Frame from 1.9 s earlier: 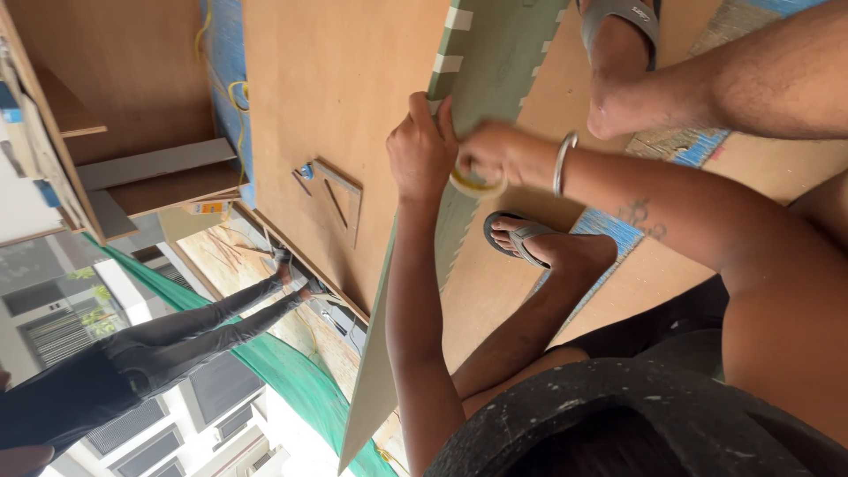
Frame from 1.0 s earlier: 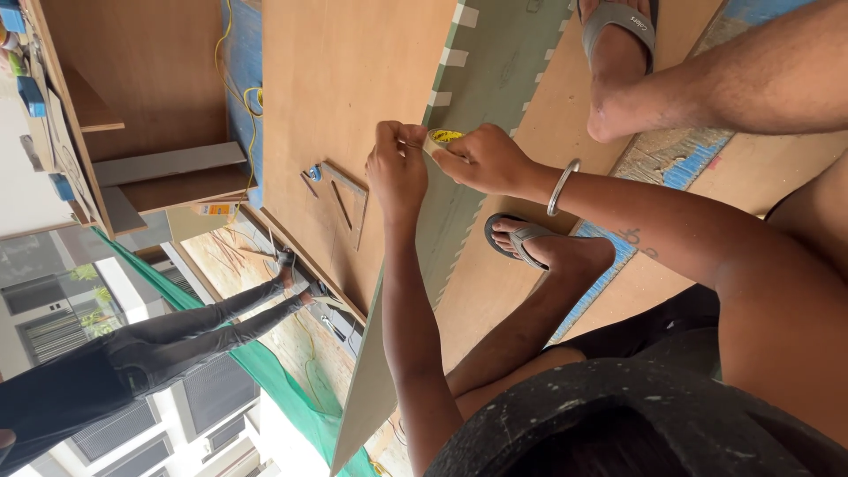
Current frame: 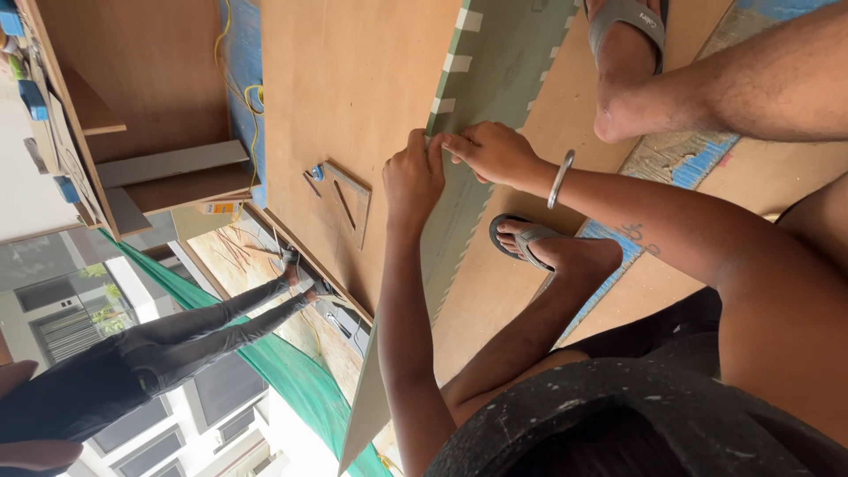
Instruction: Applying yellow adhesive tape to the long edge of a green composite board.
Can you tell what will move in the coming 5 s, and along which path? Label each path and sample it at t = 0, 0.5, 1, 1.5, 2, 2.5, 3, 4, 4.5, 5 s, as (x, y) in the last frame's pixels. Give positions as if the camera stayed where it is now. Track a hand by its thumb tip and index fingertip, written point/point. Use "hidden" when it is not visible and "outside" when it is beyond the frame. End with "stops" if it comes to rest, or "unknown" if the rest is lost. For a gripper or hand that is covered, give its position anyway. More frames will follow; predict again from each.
roll of masking tape with yellow core: (454, 148) (468, 230) (444, 183) (433, 181) (454, 179) hidden hidden (438, 210) (451, 209) (469, 236)
long green composite board: (448, 212) (470, 153) (436, 242) (436, 242) (441, 228) (443, 230) (442, 248) (424, 259) (428, 258) (438, 266)
left hand: (436, 139)/(427, 145) (436, 148)/(422, 156) (449, 198)/(415, 173) (394, 164)/(391, 176) (433, 173)/(436, 172) (434, 173)/(421, 180) (443, 178)/(425, 176) (400, 192)/(395, 203) (418, 197)/(427, 199) (430, 206)/(420, 208)
right hand: (439, 139)/(466, 168) (440, 213)/(460, 228) (448, 209)/(456, 204) (419, 190)/(449, 218) (427, 185)/(475, 206) (439, 175)/(454, 201) (451, 212)/(467, 225) (424, 219)/(455, 247) (427, 214)/(469, 231) (438, 207)/(448, 228)

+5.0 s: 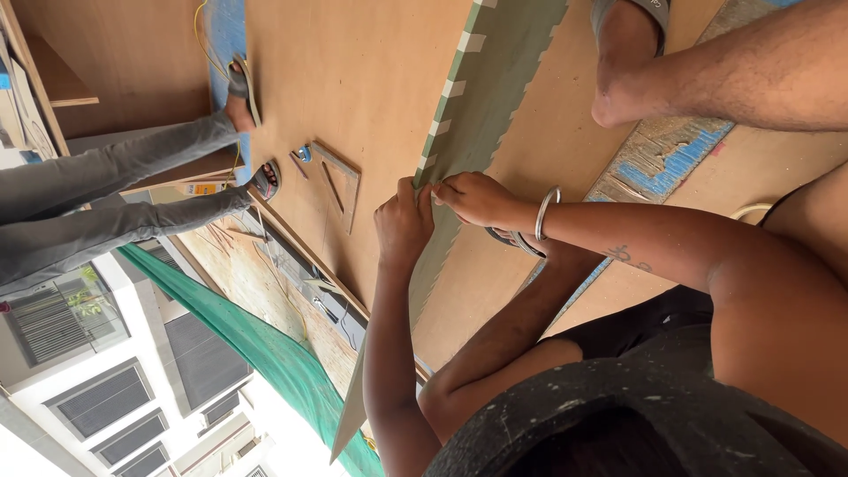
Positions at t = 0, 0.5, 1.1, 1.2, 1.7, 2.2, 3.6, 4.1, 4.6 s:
roll of masking tape with yellow core: (466, 218) (482, 243) hidden hidden hidden hidden (465, 84) (492, 6) (498, 35)
long green composite board: (435, 249) (440, 243) (431, 231) (429, 233) (453, 144) (437, 189) (471, 172) (471, 172) (464, 167)
left hand: (426, 186)/(416, 188) (431, 185)/(419, 192) (387, 326)/(372, 322) (384, 335)/(367, 335) (375, 324)/(376, 334) (389, 248)/(381, 262) (448, 78)/(425, 92) outside/(432, 5) outside/(444, 3)
right hand: (435, 188)/(444, 210) (454, 233)/(472, 239) (444, 196)/(459, 215) (443, 200)/(458, 217) (435, 187)/(449, 205) (450, 120)/(456, 143) (464, 112)/(500, 116) (463, 7)/(502, 52) (452, 6)/(501, 50)

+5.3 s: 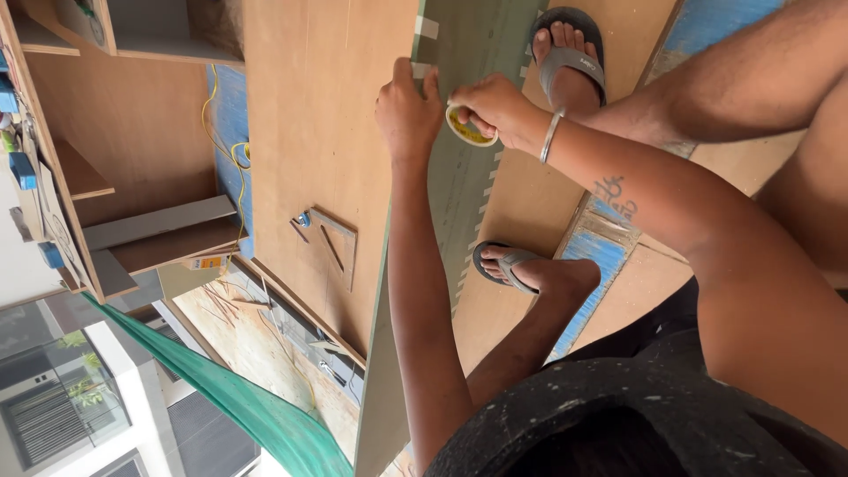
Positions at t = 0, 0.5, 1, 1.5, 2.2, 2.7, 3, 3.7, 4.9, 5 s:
roll of masking tape with yellow core: (472, 123) (452, 110) hidden hidden (466, 131) (454, 142) (443, 148) (453, 152) (441, 167) (434, 179)
long green composite board: (453, 212) (450, 226) (450, 226) (445, 223) (456, 217) (450, 230) (450, 230) (441, 232) (438, 254) (438, 254)
left hand: (434, 72)/(415, 79) (461, 127)/(429, 118) (403, 94)/(398, 111) (404, 101)/(424, 114) (433, 101)/(416, 120) (438, 132)/(394, 114) (431, 144)/(418, 153) (429, 139)/(435, 132) (434, 179)/(399, 158) (446, 190)/(415, 176)
right hand: (451, 105)/(456, 119) (460, 142)/(473, 138) (426, 114)/(464, 142) (428, 118)/(477, 143) (437, 103)/(459, 128) (450, 158)/(458, 165) (443, 176)/(446, 173) (423, 150)/(476, 169) (445, 188)/(444, 192) (444, 200)/(451, 205)

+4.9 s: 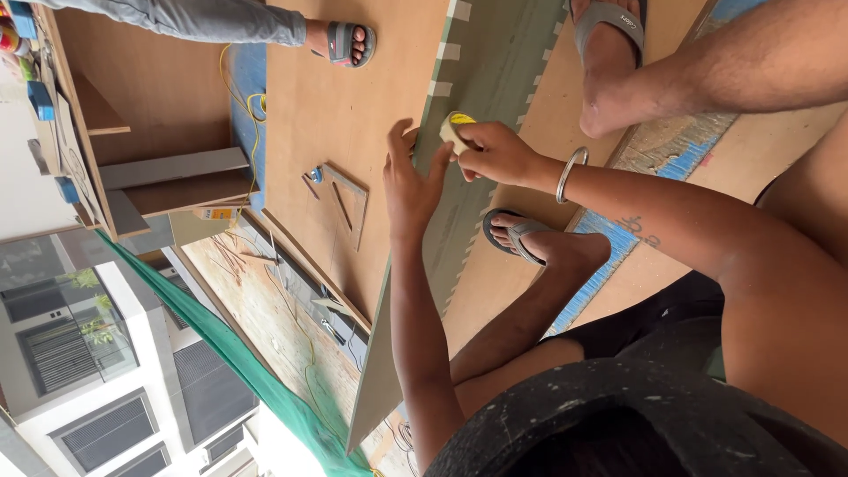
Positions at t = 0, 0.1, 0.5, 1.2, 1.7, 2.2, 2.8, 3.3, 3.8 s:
roll of masking tape with yellow core: (458, 134) (450, 145) (440, 140) (456, 148) (467, 153) (459, 162) (449, 183) (450, 170) hidden
long green composite board: (450, 223) (450, 223) (450, 223) (448, 216) (457, 223) (450, 234) (450, 234) (440, 235) (439, 236)
left hand: (450, 146)/(415, 120) (462, 158)/(431, 141) (414, 118)/(405, 135) (416, 131)/(437, 134) (447, 134)/(432, 149) (443, 158)/(413, 142) (435, 177)/(422, 174) (416, 155)/(426, 162) (416, 167)/(434, 179)
right hand: (461, 156)/(459, 161) (459, 169)/(466, 175) (433, 150)/(465, 180) (439, 146)/(480, 172) (458, 139)/(474, 162) (458, 180)/(464, 185) (445, 205)/(468, 207) (434, 177)/(474, 203) (436, 177)/(475, 199)

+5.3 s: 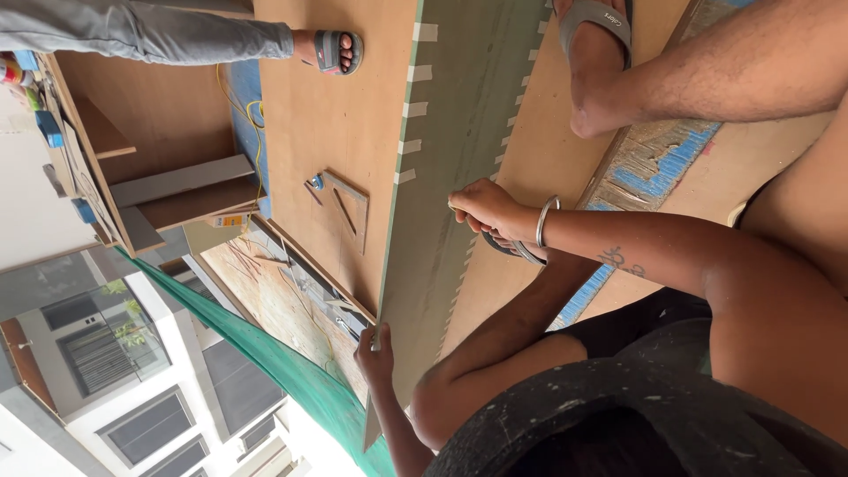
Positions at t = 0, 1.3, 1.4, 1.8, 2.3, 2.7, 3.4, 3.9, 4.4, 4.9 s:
roll of masking tape with yellow core: (457, 204) (456, 152) (460, 148) (460, 125) (447, 113) (451, 86) (467, 104) (477, 115) (452, 109) (433, 113)
long green composite board: (429, 232) (442, 215) (443, 213) (445, 204) (445, 204) (445, 204) (447, 193) (460, 194) (453, 205) (453, 205)
left hand: (386, 323)/(380, 327) (401, 265)/(393, 277) (401, 263)/(392, 269) (426, 156)/(395, 129) (426, 103)/(408, 115) (400, 61)/(402, 82) (422, 76)/(424, 90) (440, 71)/(422, 84) (445, 121)/(404, 102) (404, 100)/(400, 115)
right hand: (451, 199)/(463, 219) (454, 142)/(456, 165) (457, 140)/(461, 165) (459, 156)/(464, 150) (443, 139)/(473, 138) (430, 87)/(465, 112) (432, 83)/(471, 113) (447, 79)/(463, 103) (460, 136)/(455, 138) (425, 122)/(462, 151)

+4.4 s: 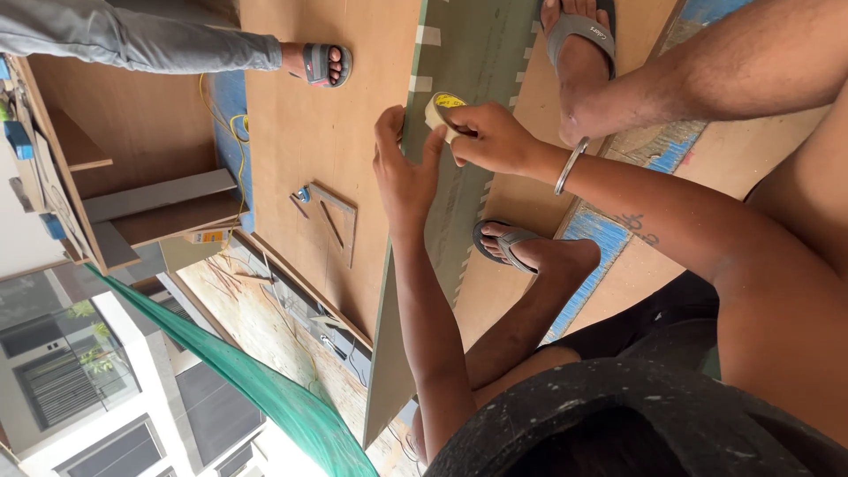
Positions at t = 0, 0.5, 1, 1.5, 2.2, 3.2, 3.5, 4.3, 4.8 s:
roll of masking tape with yellow core: (449, 115) (429, 118) hidden hidden (466, 143) (449, 149) (430, 148) hidden hidden
left hand: (443, 128)/(401, 107) (399, 104)/(394, 120) (410, 104)/(427, 115) (416, 118)/(417, 116) (433, 111)/(425, 134) (455, 160)/(426, 159) (399, 129)/(395, 146) (391, 130)/(419, 139) (429, 139)/(415, 146)
right hand: (456, 143)/(450, 145) (422, 128)/(458, 158) (422, 127)/(473, 151) (428, 120)/(464, 149) (442, 111)/(458, 136) (456, 180)/(459, 176) (422, 159)/(455, 185) (423, 151)/(470, 174) (435, 142)/(452, 170)

